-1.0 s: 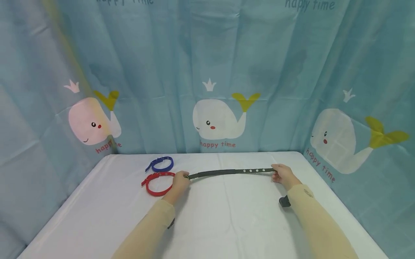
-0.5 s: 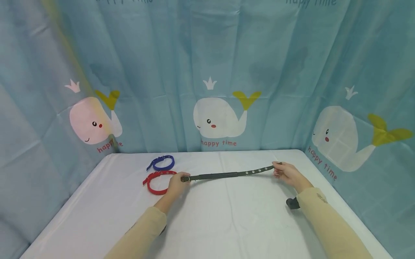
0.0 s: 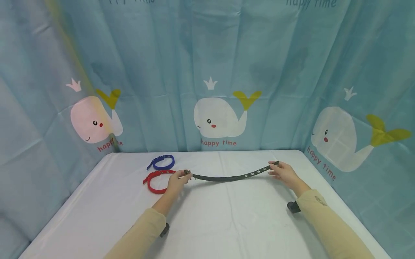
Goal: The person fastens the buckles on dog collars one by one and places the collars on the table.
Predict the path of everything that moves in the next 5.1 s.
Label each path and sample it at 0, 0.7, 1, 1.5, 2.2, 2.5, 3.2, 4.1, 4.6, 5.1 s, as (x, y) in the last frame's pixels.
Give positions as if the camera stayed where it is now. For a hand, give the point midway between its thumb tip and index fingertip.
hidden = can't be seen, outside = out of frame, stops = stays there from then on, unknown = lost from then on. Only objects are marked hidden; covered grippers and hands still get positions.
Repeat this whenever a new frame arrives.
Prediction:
dark green dog collar: (230, 178) (230, 186) (231, 189) (228, 194) (226, 200) (225, 198) (222, 186) (222, 186) (221, 187) (220, 190)
left hand: (186, 175) (187, 170) (188, 171) (188, 171) (188, 169) (191, 167) (201, 172) (204, 174) (206, 176) (210, 178)
right hand: (268, 164) (262, 165) (261, 162) (249, 164) (241, 168) (236, 173) (226, 175) (222, 177) (221, 179) (218, 180)

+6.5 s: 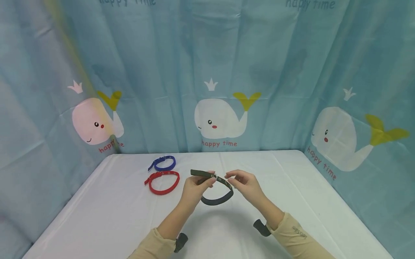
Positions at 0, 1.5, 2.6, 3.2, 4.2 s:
dark green dog collar: (215, 189) (212, 194) (210, 190) (209, 189) (203, 194)
left hand: (212, 177) (212, 189) (209, 183) (209, 185) (205, 183)
right hand: (223, 179) (222, 161) (220, 171) (219, 187) (217, 177)

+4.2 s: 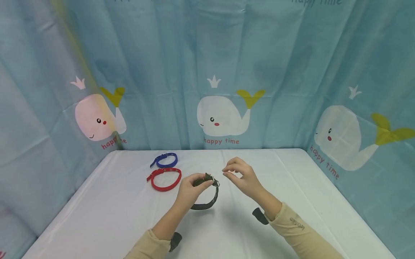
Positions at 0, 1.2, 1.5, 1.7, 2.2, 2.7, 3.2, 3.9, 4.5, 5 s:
left hand: (207, 181) (217, 191) (216, 190) (216, 189) (210, 186) (210, 194) (210, 192) (211, 190) (211, 190) (209, 185)
right hand: (219, 175) (213, 166) (214, 173) (213, 175) (216, 172) (215, 172) (215, 172) (213, 174) (212, 175) (214, 178)

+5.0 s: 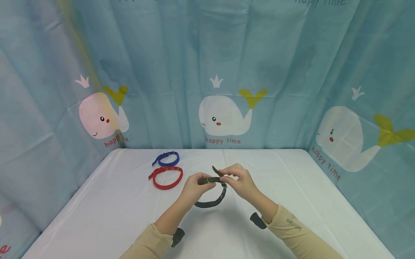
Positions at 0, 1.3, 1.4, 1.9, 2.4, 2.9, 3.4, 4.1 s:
dark green dog collar: (210, 191) (210, 189) (210, 189) (208, 189) (208, 190) (208, 190) (206, 194) (185, 197)
left hand: (210, 184) (209, 180) (209, 180) (208, 181) (207, 181) (199, 174) (188, 180) (166, 187)
right hand: (215, 177) (220, 179) (220, 179) (217, 179) (218, 181) (214, 186) (212, 188) (192, 190)

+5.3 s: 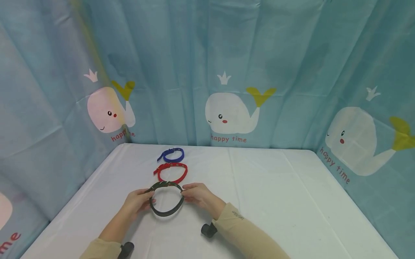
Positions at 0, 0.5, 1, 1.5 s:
dark green dog collar: (167, 199) (163, 201) (160, 201) (159, 202)
left hand: (146, 194) (141, 197) (139, 197) (137, 198)

